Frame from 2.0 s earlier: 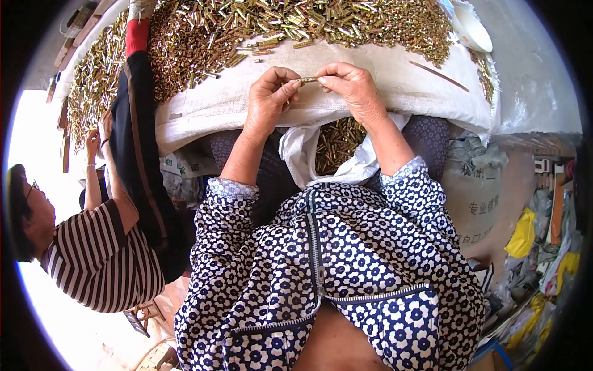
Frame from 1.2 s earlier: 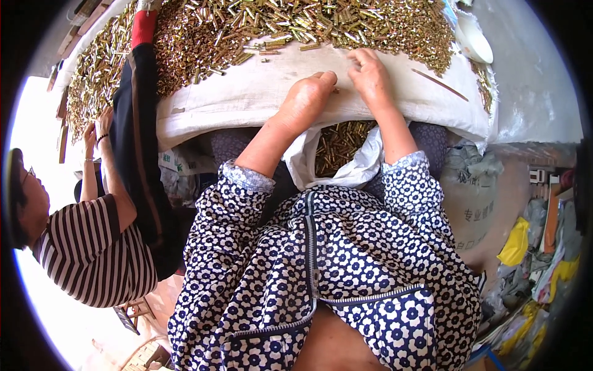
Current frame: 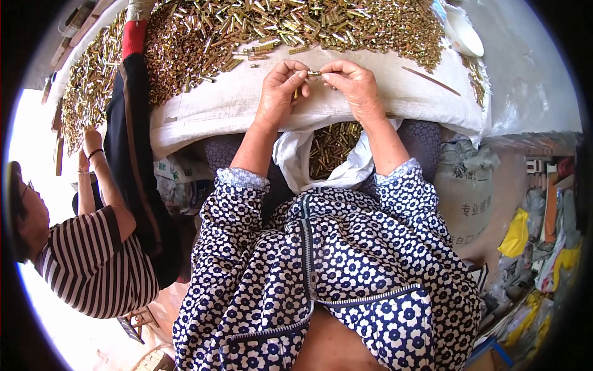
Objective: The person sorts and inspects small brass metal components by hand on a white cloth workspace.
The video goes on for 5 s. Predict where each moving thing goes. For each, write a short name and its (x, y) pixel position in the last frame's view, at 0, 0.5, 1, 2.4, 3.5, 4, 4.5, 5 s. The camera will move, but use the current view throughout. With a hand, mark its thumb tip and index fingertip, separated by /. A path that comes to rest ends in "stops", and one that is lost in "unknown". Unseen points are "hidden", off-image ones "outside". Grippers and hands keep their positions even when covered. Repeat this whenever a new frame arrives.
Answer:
brass sleeve: (312, 73) (312, 75) (318, 84) hidden hidden hidden hidden hidden
brass sleeve: hidden hidden hidden (306, 90) (299, 72) (300, 89) (302, 87) (311, 90)
left hand: (304, 71)/(305, 70) (304, 73)/(305, 71) (311, 80)/(312, 80) (298, 85)/(300, 87) (288, 75)/(290, 68) (295, 93)/(295, 90) (293, 86)/(294, 87) (305, 88)/(305, 89)
right hand: (325, 77)/(322, 71) (326, 77)/(322, 70) (330, 86)/(327, 81) (334, 87)/(331, 81) (329, 87)/(328, 81) (316, 91)/(313, 84) (315, 91)/(312, 86) (321, 94)/(320, 90)

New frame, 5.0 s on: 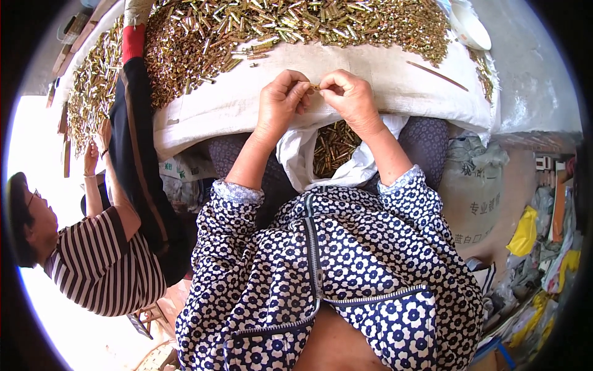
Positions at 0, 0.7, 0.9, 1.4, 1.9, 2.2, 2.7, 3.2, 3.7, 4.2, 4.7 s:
brass sleeve: hidden hidden (317, 82) (301, 70) (304, 75) (307, 76) (321, 84) hidden hidden hidden hidden
small brass nut: hidden (331, 94) (331, 94) (331, 91) (317, 79) hidden hidden hidden hidden hidden hidden
brass sleeve: hidden hidden hidden hidden hidden hidden hidden hidden hidden (282, 71) (298, 83)
small brass nut: hidden hidden hidden hidden hidden hidden hidden hidden hidden (321, 63) (306, 81)
left hand: (307, 85)/(307, 87) (325, 87)/(324, 85) (314, 78)/(316, 80) (291, 66)/(295, 67) (294, 68)/(297, 70) (297, 71)/(299, 72) (316, 81)/(315, 80) (319, 84)/(321, 80) (253, 57)/(253, 56) (283, 77)/(282, 71) (294, 89)/(294, 85)
right hand: (324, 92)/(322, 88) (344, 51)/(345, 43) (345, 48)/(346, 42) (334, 92)/(332, 86) (324, 82)/(322, 77) (320, 80)/(318, 75) (327, 88)/(324, 85) (352, 57)/(350, 47) (339, 52)/(336, 46) (326, 67)/(322, 61) (311, 83)/(307, 79)

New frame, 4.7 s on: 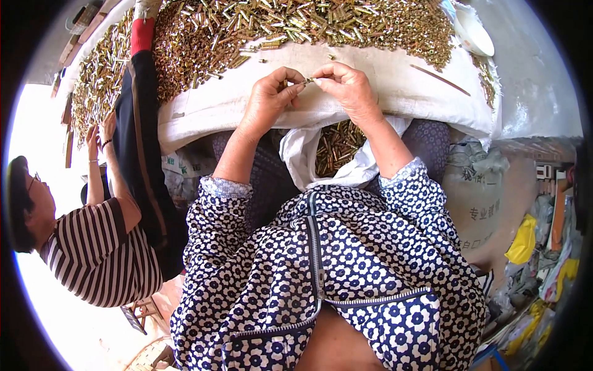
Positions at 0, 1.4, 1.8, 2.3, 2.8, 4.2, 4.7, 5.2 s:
left hand: (301, 88)/(301, 84) (321, 96)/(324, 93) (279, 80)/(275, 68) (281, 64)/(278, 62) (244, 24)/(231, 20) (269, 36)/(254, 24) (281, 39)/(263, 34) (326, 40)/(307, 25)
right hand: (318, 83)/(314, 78) (336, 68)/(333, 57) (339, 65)/(336, 59) (339, 66)/(336, 61) (337, 66)/(334, 61) (341, 78)/(338, 72) (343, 73)/(339, 67) (346, 68)/(342, 62)

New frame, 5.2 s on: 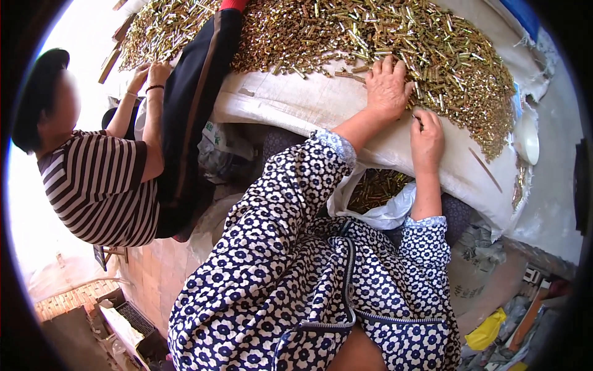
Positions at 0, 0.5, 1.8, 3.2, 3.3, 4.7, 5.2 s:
left hand: (409, 87)/(399, 65) (333, 94)/(317, 72) (324, 79)/(329, 75) (374, 74)/(372, 61) (374, 75)/(371, 60) (378, 129)/(379, 125) (379, 117)/(380, 116)
right hand: (416, 119)/(415, 113) (414, 122)/(413, 115) (415, 123)/(413, 118) (412, 135)/(411, 128) (413, 135)/(412, 129) (396, 131)/(394, 127) (396, 132)/(394, 126)

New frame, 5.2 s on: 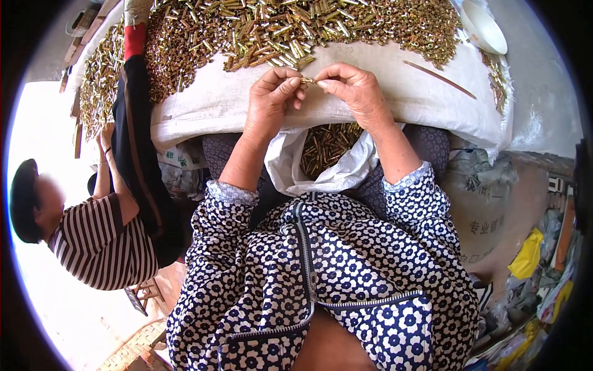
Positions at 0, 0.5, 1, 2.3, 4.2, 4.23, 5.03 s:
left hand: (297, 79)/(299, 77) (296, 79)/(298, 77) (323, 90)/(324, 84) (305, 68)/(302, 60) (290, 68)/(291, 66) (291, 68)/(292, 66) (326, 82)/(328, 76)
right hand: (321, 85)/(318, 80) (321, 84)/(317, 80) (338, 91)/(337, 84) (369, 53)/(369, 43) (319, 75)/(315, 70) (319, 74)/(315, 69) (361, 43)/(359, 34)

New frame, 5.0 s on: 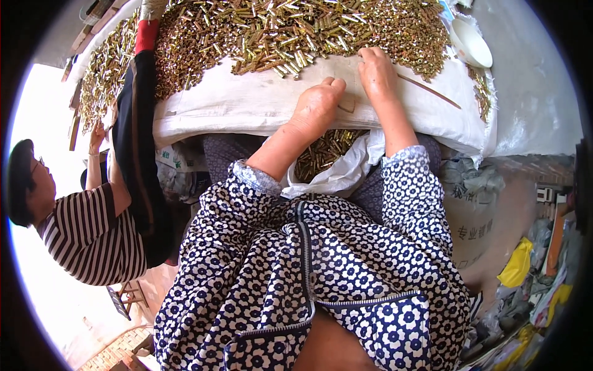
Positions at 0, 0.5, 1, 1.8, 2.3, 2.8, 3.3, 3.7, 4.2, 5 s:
brass sleeve: hidden hidden (291, 83) (306, 91) (303, 91) hidden hidden hidden hidden hidden
small brass nut: hidden hidden (329, 86) (314, 91) hidden hidden hidden hidden hidden hidden
left hand: (331, 98)/(334, 93) (275, 67)/(279, 65) (285, 85)/(285, 78) (300, 94)/(299, 92) (296, 87)/(295, 87) (320, 102)/(323, 99) (309, 104)/(310, 96) (287, 77)/(294, 67) (287, 80)/(291, 79) (288, 83)/(291, 82)
right hand: (363, 63)/(361, 55) (360, 72)/(359, 67) (331, 87)/(329, 81) (317, 93)/(315, 88) (314, 96)/(313, 90) (335, 100)/(331, 93) (321, 85)/(316, 78) (312, 80)/(309, 77) (310, 94)/(309, 87) (313, 93)/(312, 87)

